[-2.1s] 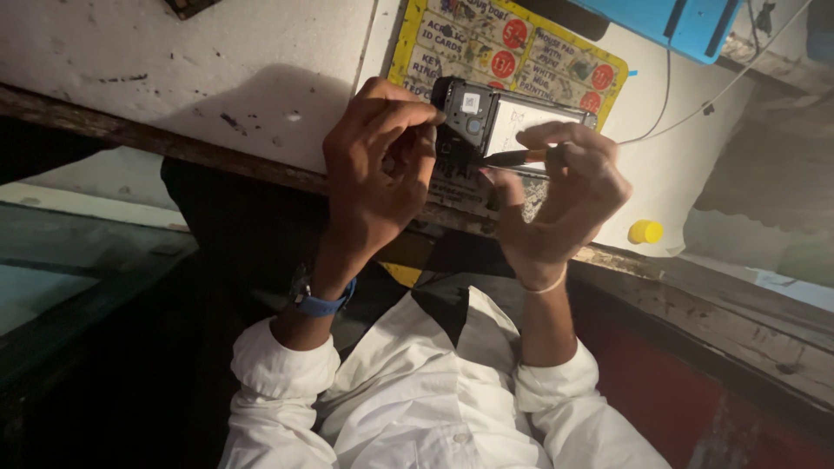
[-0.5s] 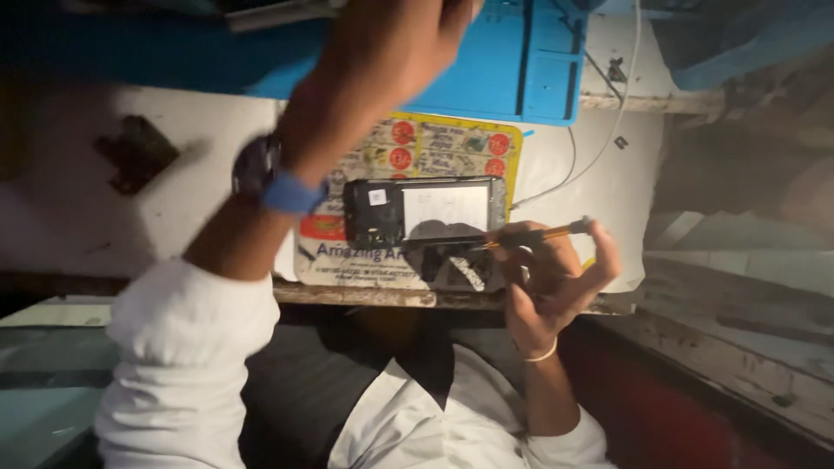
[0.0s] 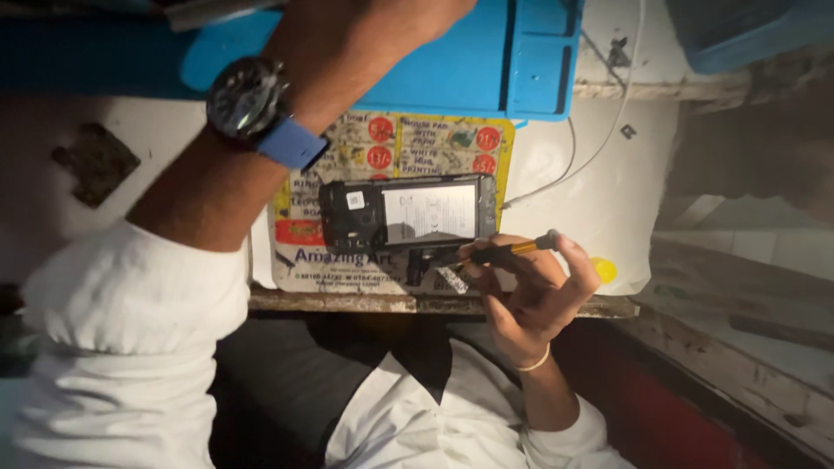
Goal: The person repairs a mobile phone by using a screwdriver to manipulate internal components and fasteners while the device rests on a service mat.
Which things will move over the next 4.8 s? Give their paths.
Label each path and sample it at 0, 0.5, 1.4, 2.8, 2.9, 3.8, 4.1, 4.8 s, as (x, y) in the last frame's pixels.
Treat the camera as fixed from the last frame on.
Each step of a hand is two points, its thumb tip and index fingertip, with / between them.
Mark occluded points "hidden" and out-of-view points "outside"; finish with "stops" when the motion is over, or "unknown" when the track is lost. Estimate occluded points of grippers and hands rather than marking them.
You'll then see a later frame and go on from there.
orange and black precision screwdriver: (502, 251) (505, 256) (500, 250) (527, 237) (526, 241) (551, 241) (540, 245) (434, 239)
right hand: (486, 291)/(565, 238) (490, 289)/(563, 247) (466, 296)/(535, 248) (492, 248)/(586, 231) (495, 246)/(591, 232) (517, 247)/(623, 247) (508, 255)/(616, 239) (405, 267)/(502, 217)

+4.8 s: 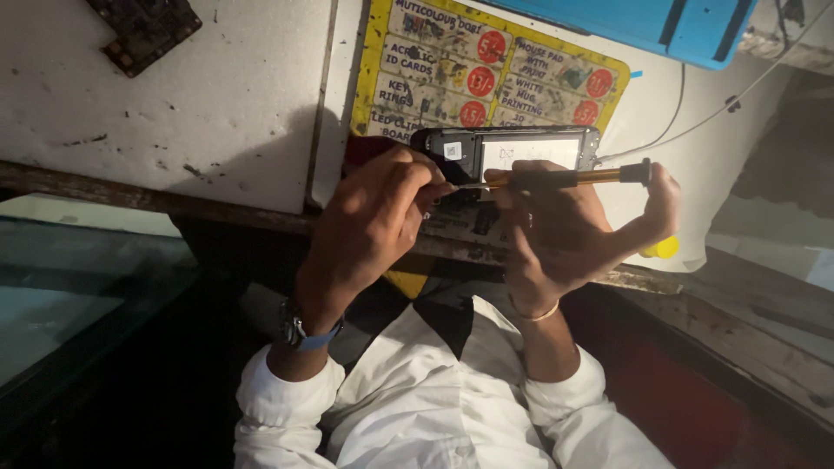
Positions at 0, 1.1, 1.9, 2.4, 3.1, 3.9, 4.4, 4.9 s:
orange and black precision screwdriver: (558, 179) (539, 182) (524, 171) (514, 156) (489, 148) (490, 144) (503, 141) (499, 131)
black phone with exposed white battery: (508, 155) (508, 155) (513, 177) (510, 183) (519, 187) (520, 183) stops
left hand: (430, 186)/(432, 173) (438, 189)/(433, 181) (414, 198)/(436, 155) (419, 171)/(445, 141) (437, 170)/(439, 149) (444, 177)/(439, 146) (409, 152)/(427, 133) (445, 175)/(432, 136)
right hand: (512, 205)/(655, 165) (500, 191)/(630, 177) (487, 168)/(605, 173) (473, 155)/(583, 158) (479, 157)/(540, 149) (466, 150)/(553, 129) (466, 151)/(550, 133) (473, 146)/(565, 115)

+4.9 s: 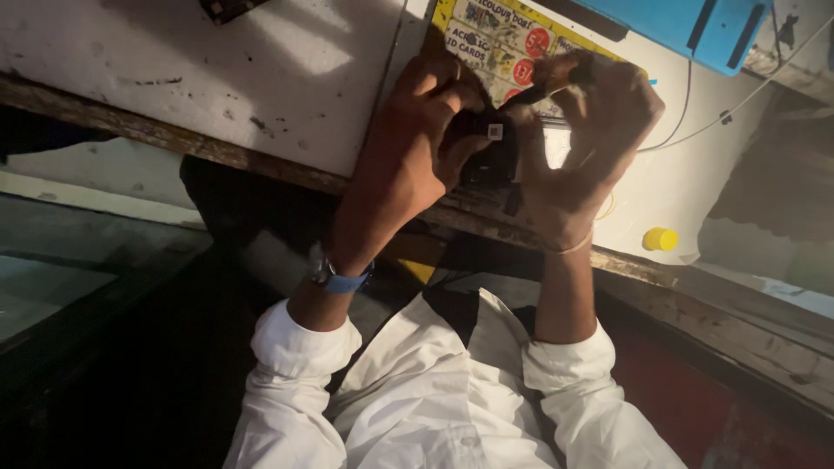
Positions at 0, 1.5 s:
orange and black precision screwdriver: (542, 91) (627, 176)
left hand: (480, 140)/(474, 102) (319, 238)/(314, 238)
right hand: (512, 109)/(605, 72) (581, 177)/(694, 158)

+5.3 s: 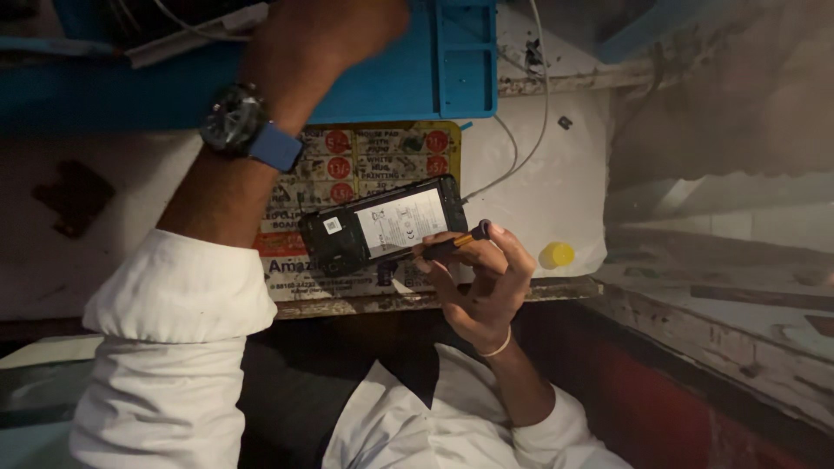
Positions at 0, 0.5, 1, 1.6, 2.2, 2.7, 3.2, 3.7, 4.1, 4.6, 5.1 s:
orange and black precision screwdriver: (447, 245) (477, 237) (475, 234) (448, 221) (470, 207) (435, 218) (401, 224) (389, 231) (397, 236) (398, 236) (380, 250)
left hand: outside/(381, 14) (358, 116)/(340, 118) (313, 249)/(311, 251) (315, 254)/(321, 254) (319, 241)/(311, 237) (330, 249)/(315, 241) (339, 259)/(327, 249) (340, 257)/(335, 249) (339, 266)/(337, 250) (339, 264)/(335, 255) (351, 249)/(342, 245)
right hand: (433, 264)/(493, 225) (460, 292)/(540, 220) (461, 264)/(537, 203) (428, 257)/(472, 181) (449, 236)/(523, 185) (400, 243)/(488, 194) (384, 273)/(465, 201) (379, 256)/(440, 206) (378, 252)/(442, 218) (380, 251)/(444, 220) (353, 251)/(396, 225)

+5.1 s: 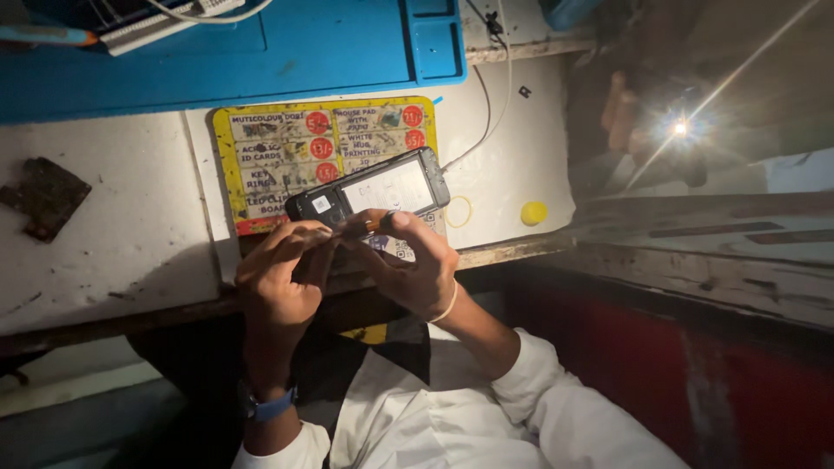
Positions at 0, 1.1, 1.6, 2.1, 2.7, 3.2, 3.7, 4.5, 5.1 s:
orange and black precision screwdriver: (369, 225) (359, 197) (403, 275) (369, 215) (361, 211) (339, 224) (336, 212) (319, 204) (328, 203)
black phone with exposed white battery: (370, 198) (378, 202) (366, 217) (371, 204) (375, 202) (378, 207) (376, 206) (366, 210) (372, 203)
left hand: (332, 235)/(323, 230) (300, 236)/(308, 224) (337, 300)/(337, 261) (315, 256)/(313, 228) (312, 250)/(312, 224) (305, 248)/(307, 230) (304, 241)/(309, 223) (310, 232)/(302, 211) (301, 231)/(299, 204)
right hand: (338, 233)/(387, 195) (353, 217)/(389, 174) (380, 269)/(416, 267) (353, 228)/(393, 202) (346, 225)/(378, 204) (336, 231)/(362, 215) (334, 222)/(354, 196) (323, 210)/(343, 183) (321, 213)/(337, 180)

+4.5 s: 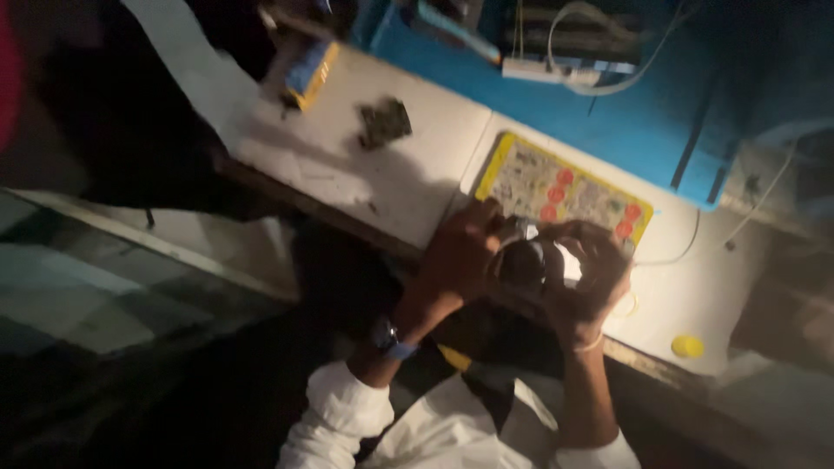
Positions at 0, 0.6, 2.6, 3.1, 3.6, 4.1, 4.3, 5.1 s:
orange and black precision screwdriver: (547, 234) (555, 238) (637, 346) (632, 347) (640, 347) (633, 330) (644, 317) (585, 281)
black phone with exposed white battery: (550, 261) (556, 260) (567, 258) stops
left hand: (510, 249)/(515, 232) (501, 245)/(515, 226) (691, 131)/(708, 138) unknown
right hand: (541, 241)/(584, 231) (539, 242)/(582, 227) (616, 346)/(693, 363) (610, 347)/(685, 361) (612, 349)/(687, 362) (606, 329)/(686, 341) (606, 320)/(699, 325) (549, 284)/(642, 282)

